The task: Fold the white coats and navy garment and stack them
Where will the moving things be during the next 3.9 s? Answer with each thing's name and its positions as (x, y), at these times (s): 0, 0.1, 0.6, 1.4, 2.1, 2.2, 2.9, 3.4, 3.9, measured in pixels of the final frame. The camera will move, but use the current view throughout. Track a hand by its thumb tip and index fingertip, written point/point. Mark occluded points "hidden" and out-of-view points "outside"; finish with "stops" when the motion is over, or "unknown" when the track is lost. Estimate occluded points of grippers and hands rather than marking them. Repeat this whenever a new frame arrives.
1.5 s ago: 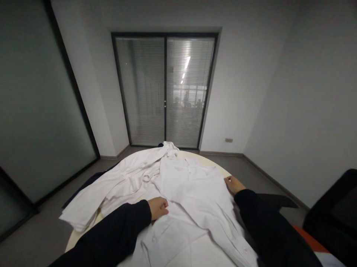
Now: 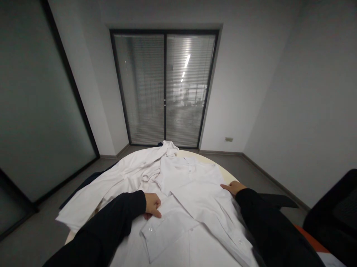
left hand: (161, 220)/(153, 211) (163, 220)/(156, 213) (162, 179)/(162, 177) (156, 183)/(155, 183) (157, 180)/(157, 177) (158, 179)/(159, 175) (174, 208)/(175, 191) (172, 226)/(171, 216) outside/(167, 236)
right hand: (220, 185)/(228, 192) (221, 185)/(229, 191) (209, 181)/(214, 171) (195, 227)/(186, 202) (177, 211)/(173, 193) (176, 219)/(171, 198) (178, 186)/(179, 178) (180, 191)/(175, 182) (180, 191)/(177, 180)

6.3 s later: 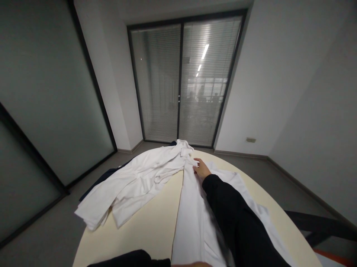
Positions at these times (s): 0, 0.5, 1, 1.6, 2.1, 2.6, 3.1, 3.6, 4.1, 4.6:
white coat: (200, 214) (202, 218) (205, 225) (206, 225) (202, 219) (204, 222) (204, 226) (208, 222) (220, 229) (221, 226)
right hand: (194, 167)/(194, 160) (196, 172)/(198, 165) (195, 185)/(195, 176) (197, 182)/(198, 179) (197, 177)/(194, 172) (196, 181)/(193, 176) unknown

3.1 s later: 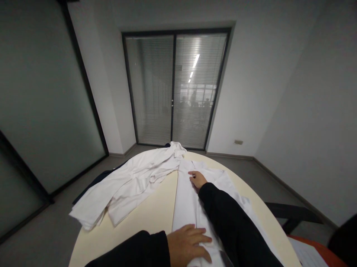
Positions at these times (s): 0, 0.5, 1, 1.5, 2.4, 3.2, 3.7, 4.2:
white coat: (195, 212) (198, 211) (209, 216) (210, 216) (206, 215) (213, 224) (211, 226) (210, 227)
left hand: outside/(209, 262) outside/(214, 243) (197, 237)/(204, 212) (200, 240)/(205, 214) (196, 237)/(203, 213) (201, 245)/(210, 228) unknown

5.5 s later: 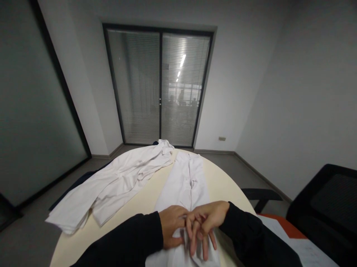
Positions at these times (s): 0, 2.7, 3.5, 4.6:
right hand: (204, 238)/(193, 237) (193, 180)/(190, 179) (196, 178)/(197, 173) (197, 177)/(195, 173)

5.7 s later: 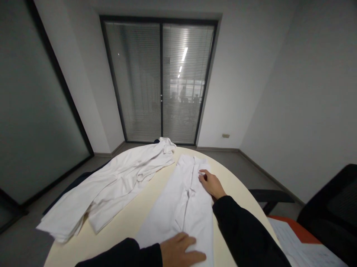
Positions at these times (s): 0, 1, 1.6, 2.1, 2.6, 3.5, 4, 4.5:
white coat: (185, 208) (186, 196) (195, 205) (191, 203) (191, 203) (186, 201) stops
left hand: outside/(207, 266) (190, 244)/(198, 225) (195, 196)/(196, 186) (188, 188)/(190, 185) (188, 192)/(190, 186) (179, 159)/(181, 155) (179, 160)/(178, 157) (185, 173)/(184, 167)

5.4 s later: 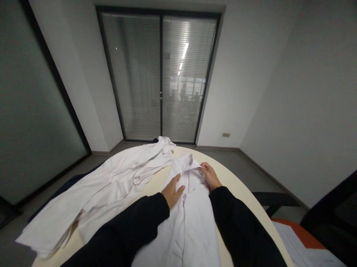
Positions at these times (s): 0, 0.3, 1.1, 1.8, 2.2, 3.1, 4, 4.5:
white coat: (184, 209) (182, 213) (180, 218) (179, 235) stops
left hand: (183, 187)/(180, 175) (175, 175)/(174, 170) (164, 168)/(171, 171) (165, 193)/(166, 194) (164, 206)/(165, 205) (165, 203)/(174, 195) (169, 201)/(169, 188) (168, 208)/(169, 197)
right hand: (199, 168)/(201, 168) (198, 179)/(193, 167) (196, 186)/(197, 188) (198, 217)/(202, 213) (199, 220)/(201, 196) (208, 233)/(199, 195) (202, 224)/(199, 192) (206, 214)/(201, 200)

